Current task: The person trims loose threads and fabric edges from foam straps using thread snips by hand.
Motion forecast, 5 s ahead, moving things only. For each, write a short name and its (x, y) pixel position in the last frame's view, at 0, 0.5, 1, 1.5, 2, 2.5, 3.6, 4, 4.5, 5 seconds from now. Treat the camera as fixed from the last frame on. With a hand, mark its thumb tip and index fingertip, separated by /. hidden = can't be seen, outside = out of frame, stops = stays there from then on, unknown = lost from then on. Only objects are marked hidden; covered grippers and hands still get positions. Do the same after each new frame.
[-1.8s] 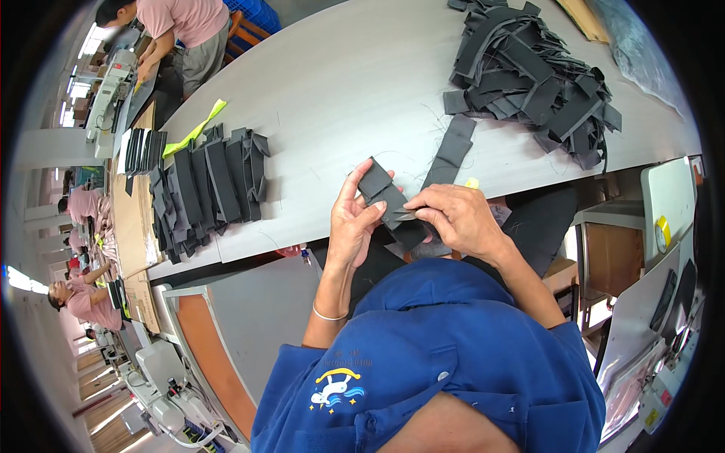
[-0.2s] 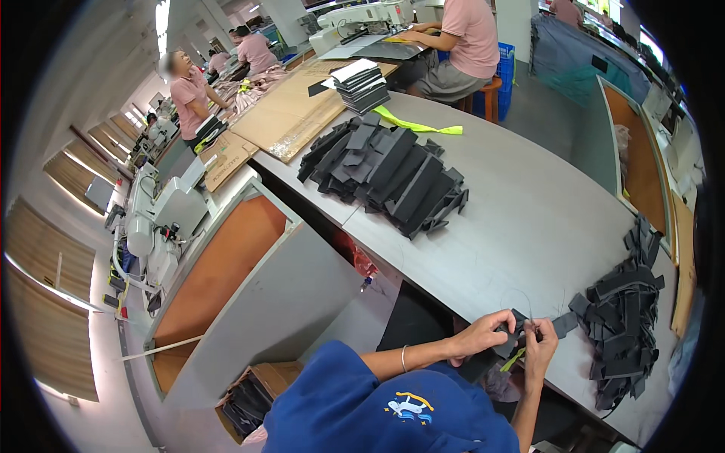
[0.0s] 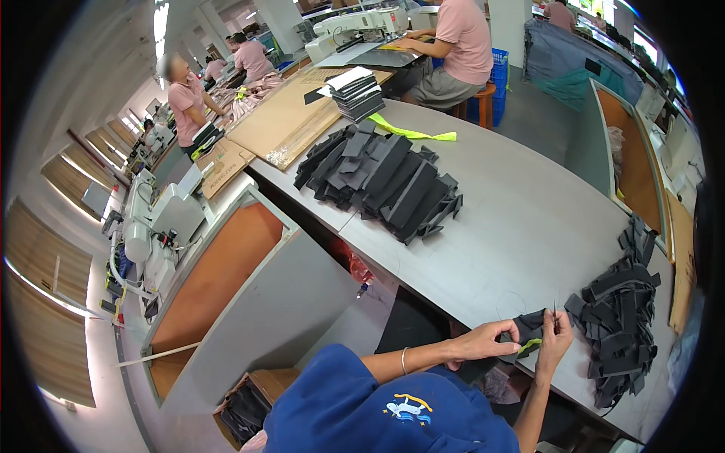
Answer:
dark gray foam strap: (526, 327) (510, 317) (509, 309) (510, 312) (510, 313) (509, 314) (516, 315) (511, 316) (507, 328) (505, 325)
thread snips with neon yellow ribbon: (555, 320) (545, 303) (530, 334) (530, 336) (519, 328) (516, 330) (524, 338) (527, 337) (535, 327) (535, 337)
left hand: (512, 349)/(515, 340) (511, 339)/(523, 301) (507, 327)/(517, 289) (508, 332)/(519, 293) (502, 333)/(521, 297) (501, 334)/(521, 300) (519, 303)/(510, 311) (517, 306)/(508, 313) (514, 317)/(507, 322) (511, 312)/(502, 319)
right hand: (547, 312)/(546, 322) (538, 300)/(539, 297) (527, 334)/(530, 325) (523, 333)/(525, 327) (514, 327)/(517, 320) (515, 330)/(517, 322) (525, 334)/(528, 320) (521, 335)/(528, 320) (536, 328)/(540, 319) (534, 341)/(538, 331)

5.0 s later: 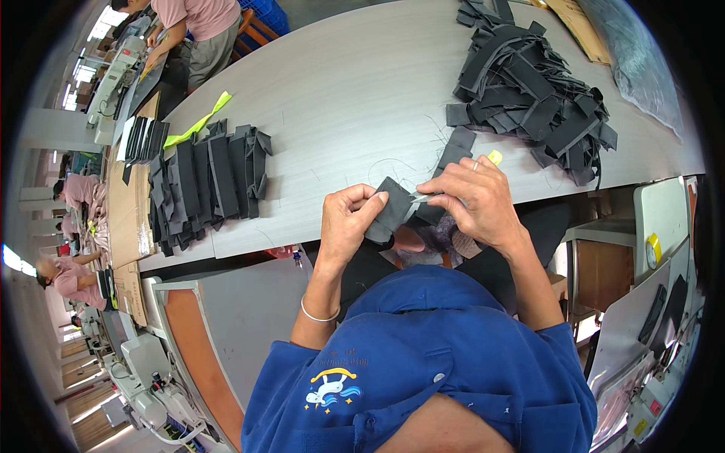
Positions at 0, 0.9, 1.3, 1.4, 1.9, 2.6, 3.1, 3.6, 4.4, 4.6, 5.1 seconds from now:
dark gray foam strap: (390, 211) (392, 199) (392, 203) (390, 202) (371, 182) (365, 181) (365, 180) (370, 179) (372, 178) (369, 182) (374, 190)
thread snips with neon yellow ribbon: (431, 197) (423, 179) (445, 175) (451, 170) (434, 197) (434, 202) (434, 205) (430, 201) (448, 182) (449, 186) (430, 204)
left hand: (382, 194)/(383, 207) (378, 186)/(381, 203) (378, 191)/(386, 201) (379, 190)/(386, 196) (381, 201)/(366, 191) (377, 203)/(362, 191) (380, 204)/(362, 193) (378, 209)/(376, 200) (380, 211)/(381, 208) (370, 214)/(372, 207) (377, 202)/(357, 204)
right hand: (434, 201)/(427, 188) (423, 186)/(422, 171) (431, 178)/(430, 165) (439, 173)/(436, 160) (425, 200)/(419, 188) (425, 209)/(422, 197) (425, 209)/(419, 200) (410, 206)/(416, 200) (434, 188)/(436, 181) (435, 194)/(435, 173) (423, 207)/(413, 197)

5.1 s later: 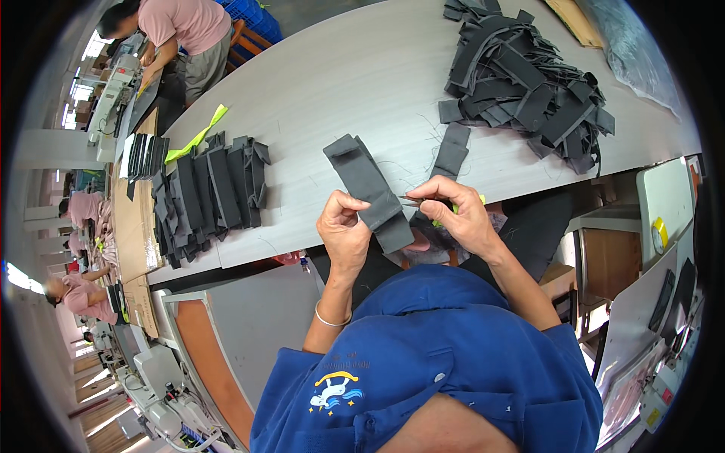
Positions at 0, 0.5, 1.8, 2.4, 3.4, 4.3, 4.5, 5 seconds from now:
dark gray foam strap: (369, 193) (369, 193) (374, 200) (384, 196) (382, 185) (382, 185) (387, 187) (392, 184)
thread snips with neon yellow ribbon: (426, 203) (431, 201) (410, 206) (449, 171) (412, 225) (416, 188) (414, 190) (403, 195)
left hand: (374, 204)/(354, 208) (361, 219)/(361, 208) (390, 204)/(392, 198) (392, 220)/(391, 182) (375, 203)/(379, 187) (383, 201)/(386, 190) (388, 205)/(391, 194) (396, 210)/(400, 198)
right hand: (419, 207)/(408, 198) (423, 205)/(421, 198) (408, 212)/(399, 187) (430, 173)/(431, 177) (410, 228)/(395, 216) (416, 193)/(412, 182) (417, 194)/(411, 184) (408, 199)/(401, 188)

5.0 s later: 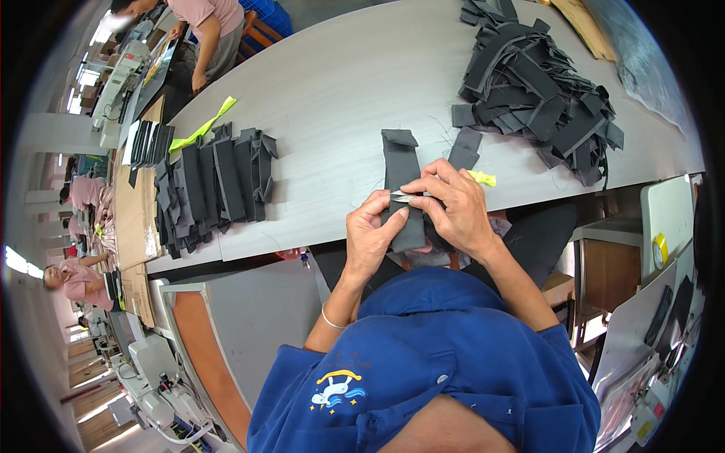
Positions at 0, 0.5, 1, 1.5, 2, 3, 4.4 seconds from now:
dark gray foam strap: (401, 185) (399, 186) (394, 183) (401, 177) (351, 179) (351, 171) (344, 191)
thread snips with neon yellow ribbon: (412, 197) (425, 182) (432, 134) (428, 128) (416, 144) (416, 131) (408, 130)
left hand: (404, 211)/(408, 200) (402, 212)/(403, 202) (396, 221)/(397, 208) (400, 224)/(392, 213) (360, 195)/(352, 192) (369, 188)/(359, 186) (345, 202)/(353, 210)
right hand: (416, 201)/(411, 190) (421, 186)/(418, 174) (425, 138)/(421, 127) (416, 128)/(411, 125) (410, 140)/(408, 133) (408, 134)/(406, 127) (401, 133)/(398, 128)

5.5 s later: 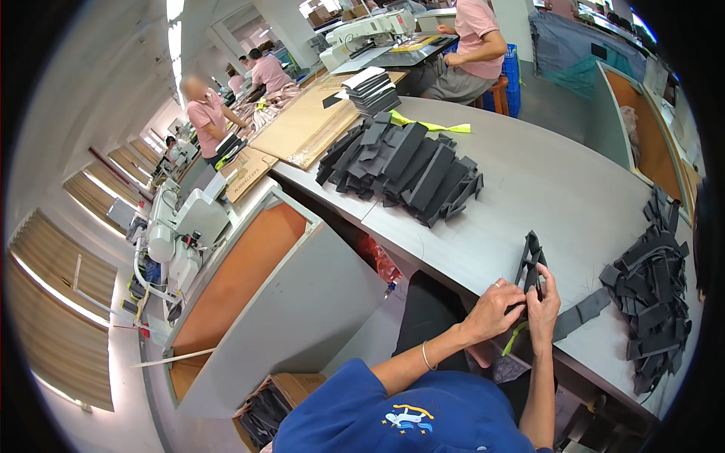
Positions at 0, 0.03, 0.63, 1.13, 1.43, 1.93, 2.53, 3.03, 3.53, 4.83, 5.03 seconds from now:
dark gray foam strap: (530, 272) (529, 272) (536, 273) (516, 282) (518, 281) (523, 287) (516, 286) (514, 284) (512, 285) (497, 280) (496, 280)
thread snips with neon yellow ribbon: (539, 290) (538, 290) (543, 291) (530, 295) (539, 297) (557, 287) (544, 317) (529, 312) (527, 311) hidden hidden
left hand: (519, 309)/(523, 298) (518, 308)/(522, 298) (516, 308)/(521, 302) (522, 280)/(519, 256) (525, 280)/(519, 256) (534, 290)/(525, 273) (519, 282)/(526, 268) (520, 284)/(526, 267) (515, 288)/(522, 269) (499, 289)/(509, 263) (498, 291)/(508, 265)
right hand: (533, 288)/(537, 267) (533, 288)/(537, 266) (536, 291)/(543, 265) (523, 296)/(537, 266) (530, 294)/(542, 269) (551, 288)/(555, 274) (541, 321)/(546, 309) (529, 315)/(532, 308) (531, 317)/(528, 311) (512, 307)/(509, 301) (510, 307)/(508, 301)

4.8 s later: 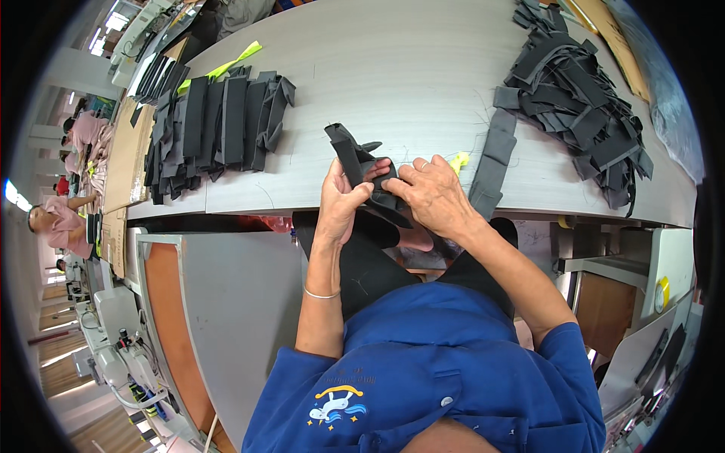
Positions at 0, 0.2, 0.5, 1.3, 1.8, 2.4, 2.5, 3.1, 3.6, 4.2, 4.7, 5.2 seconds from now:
dark gray foam strap: (365, 176) (363, 176) (352, 175) (323, 209) (274, 200) (292, 203) (301, 197) (309, 192) (244, 149) (175, 143) (171, 137) (171, 137)
thread snips with neon yellow ribbon: hidden hidden (395, 179) (459, 194) (426, 177) (371, 217) (377, 215) (379, 241) (479, 173) (473, 168) (532, 139) (495, 155)
dark gray foam strap: (493, 164) (493, 164) (493, 164) (493, 164) (493, 164) (493, 164) (493, 164) (493, 164) (493, 164) (490, 136) (439, 164) (399, 212)
left hand: (371, 185)/(368, 148) (372, 186)/(367, 151) (359, 190)/(352, 150) (274, 210)/(287, 153) (248, 175)/(262, 130) (263, 172)/(273, 133) (272, 167)/(283, 131) (280, 172)/(295, 138) (235, 141)/(208, 127) (216, 109)/(192, 106) (457, 152)/(438, 124) (426, 163)/(410, 134)
right hand: (403, 192)/(396, 187) (402, 192)/(394, 188) (402, 190)/(396, 177) (438, 195)/(445, 227) (402, 188)/(387, 180) (343, 239)/(335, 219) (349, 234)/(342, 216) (361, 258)/(365, 250) (465, 174)/(462, 166) (479, 174)/(474, 161) (515, 143)/(511, 123) (486, 166)/(486, 135)

